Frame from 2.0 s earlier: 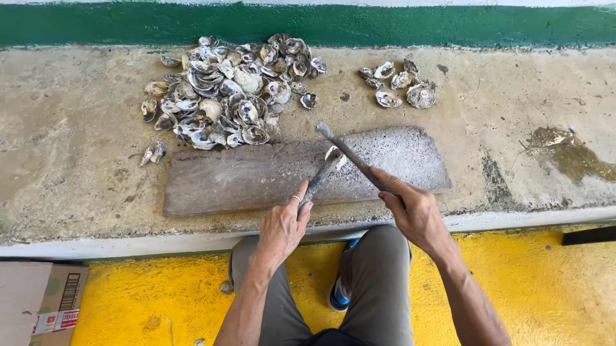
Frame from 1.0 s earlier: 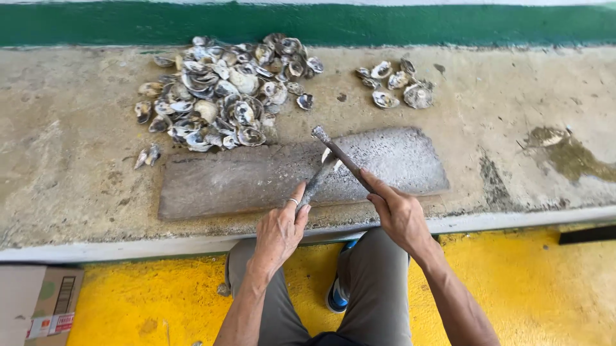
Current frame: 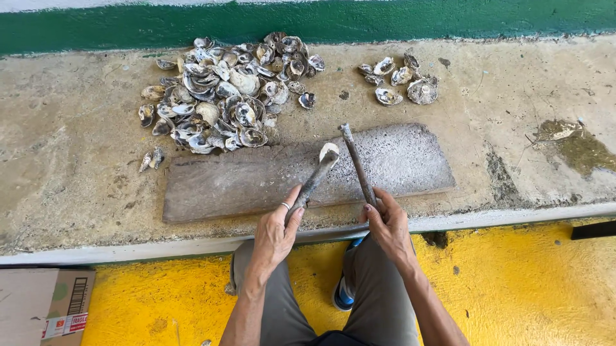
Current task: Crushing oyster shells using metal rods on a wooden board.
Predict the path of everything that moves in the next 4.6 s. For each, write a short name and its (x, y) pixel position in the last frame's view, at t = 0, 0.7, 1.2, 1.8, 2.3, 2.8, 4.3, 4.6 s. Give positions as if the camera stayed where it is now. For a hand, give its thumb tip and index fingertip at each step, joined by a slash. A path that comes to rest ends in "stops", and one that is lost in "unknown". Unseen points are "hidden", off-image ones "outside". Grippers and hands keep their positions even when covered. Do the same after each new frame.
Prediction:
gray metal rod with a spike: (311, 185) (299, 180) (313, 178) (320, 176) (319, 177) (319, 183) stops
long dark metal rod with a flattened tip: (360, 170) (356, 179) (357, 179) (367, 165) (356, 163) (358, 167) (373, 145) (359, 167)
left hand: (301, 211)/(295, 186) (288, 200)/(296, 188) (303, 202)/(301, 185) (309, 202)/(305, 181) stops
right hand: (367, 207)/(370, 187) (367, 215)/(369, 193) (366, 216)/(369, 194) (380, 206)/(387, 179) (376, 199)/(373, 170) (379, 202)/(371, 173) (389, 194)/(389, 167) (373, 197)/(371, 170)

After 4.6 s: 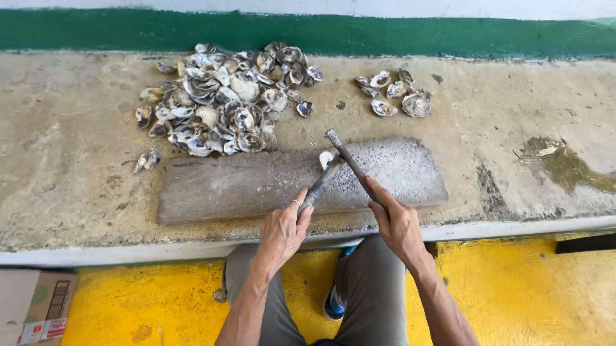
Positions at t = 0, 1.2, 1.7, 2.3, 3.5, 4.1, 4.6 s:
gray metal rod with a spike: (319, 185) (348, 214) (353, 214) (356, 213) (353, 214) (358, 219) (356, 219)
long dark metal rod with a flattened tip: (357, 171) (357, 172) (361, 176) (371, 177) (363, 174) (367, 177) (367, 179)
small white oyster shell: (328, 161) (333, 164) (333, 164) (319, 158) (314, 157) (345, 123) (394, 90)
left hand: (309, 208)/(303, 186) (340, 179)/(325, 148) (341, 179)/(327, 150) (323, 169)/(311, 147) (321, 167)/(305, 150) (345, 127)/(338, 116) (312, 121)/(315, 109)
right hand: (370, 200)/(369, 174) (347, 210)/(362, 190) (350, 215)/(361, 195) (357, 213)/(367, 196) stops

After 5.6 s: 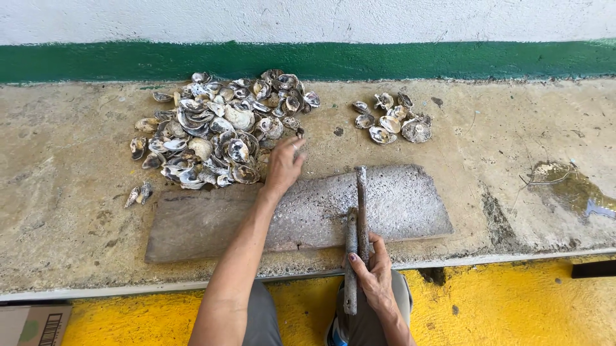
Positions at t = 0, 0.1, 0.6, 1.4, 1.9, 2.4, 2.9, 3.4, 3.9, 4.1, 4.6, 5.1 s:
long dark metal rod with a flattened tip: (363, 216) (363, 216) (362, 217) (363, 216) (363, 215) (363, 215) (362, 215) (363, 216) (364, 217) (364, 217) (378, 217) (354, 214)
small dark purple and white oyster shell: (298, 135) (301, 147) (308, 174) (309, 192) (316, 202) (316, 204) (314, 203) (292, 166) (285, 160) stops
round gray oyster shell: (245, 174) (245, 174) (245, 174) (245, 174) (245, 174) (245, 174) (245, 174) (245, 174) (258, 168) (262, 166) (328, 209) (328, 214)
left hand: (303, 152)/(304, 140) (299, 149)/(299, 144) (301, 180)/(298, 167) (306, 200)/(310, 190) (301, 209)/(307, 214) (309, 211)/(319, 193) (309, 211)/(317, 191) (285, 172)/(287, 160) (272, 176)/(266, 162) (272, 172)/(267, 163) (323, 217)/(322, 215) (315, 215)/(316, 207)

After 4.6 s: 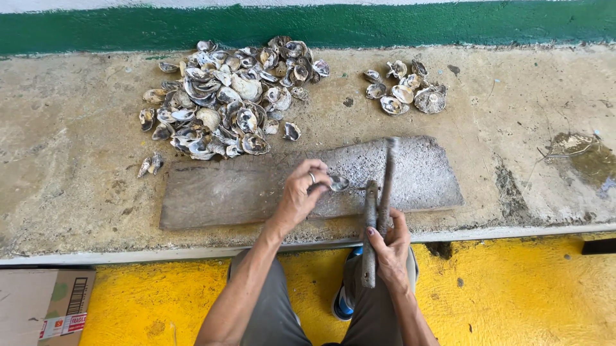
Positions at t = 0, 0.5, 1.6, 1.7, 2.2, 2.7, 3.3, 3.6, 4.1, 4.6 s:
gray metal rod with a spike: (370, 234) (362, 229) (336, 230) (328, 219) (306, 202) (313, 198) stops
long dark metal rod with a flattened tip: (387, 190) (362, 187) (330, 184) (333, 184) (355, 187) (366, 182) (364, 186) (369, 181) (371, 181) (365, 187)
left hand: (331, 191)/(330, 188) (323, 188)/(324, 180) (350, 253)/(325, 213) (333, 248)/(318, 213) (297, 222)/(297, 198) (302, 222)/(300, 194) stops
right hand: (368, 229)/(379, 210) (359, 226)/(374, 204) (342, 219)/(350, 198) (348, 219)/(352, 199) (374, 222)/(375, 192) (385, 222)/(385, 190) (381, 220)/(384, 191) (387, 218)/(390, 186) (391, 222)/(389, 189) (383, 220)/(379, 189)

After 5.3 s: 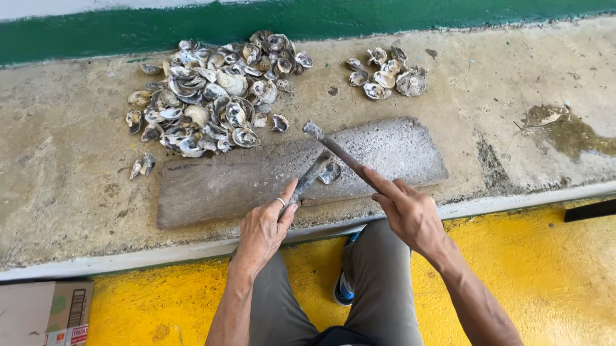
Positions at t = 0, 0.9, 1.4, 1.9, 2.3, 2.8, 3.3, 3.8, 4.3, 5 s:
long dark metal rod with a flattened tip: (350, 161) (356, 152) (362, 150) (342, 170) (361, 152) (353, 149) (347, 166) (343, 164) (347, 165) (352, 148)
right hand: (375, 200)/(369, 168) (377, 199)/(377, 166) (382, 199)/(381, 166) (363, 205)/(355, 173) (381, 195)/(382, 164) (377, 195)/(375, 162) (370, 198)/(361, 168) (368, 200)/(354, 173) (371, 200)/(360, 175) (378, 192)/(376, 162)

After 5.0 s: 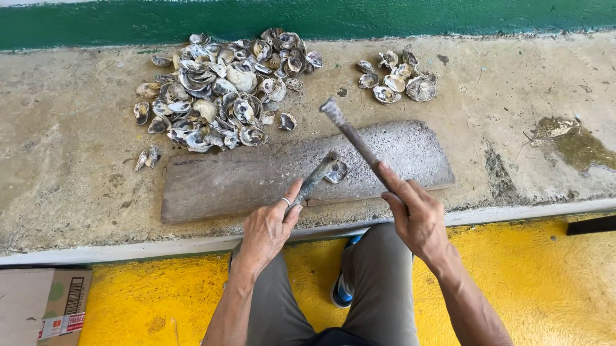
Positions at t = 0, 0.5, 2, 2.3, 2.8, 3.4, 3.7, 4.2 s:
long dark metal rod with a flattened tip: (362, 149) (369, 146) (354, 166) (355, 165) (355, 166) (355, 161) (348, 167) (350, 164)
left hand: (299, 208)/(297, 179) (298, 209)/(296, 179) (307, 195)/(299, 177) stops
right hand: (386, 195)/(385, 164) (388, 195)/(389, 163) (379, 204)/(375, 178) (380, 200)/(378, 172) (379, 203)/(373, 174) (380, 202)/(372, 175) (374, 204)/(365, 177) (373, 200)/(366, 172)

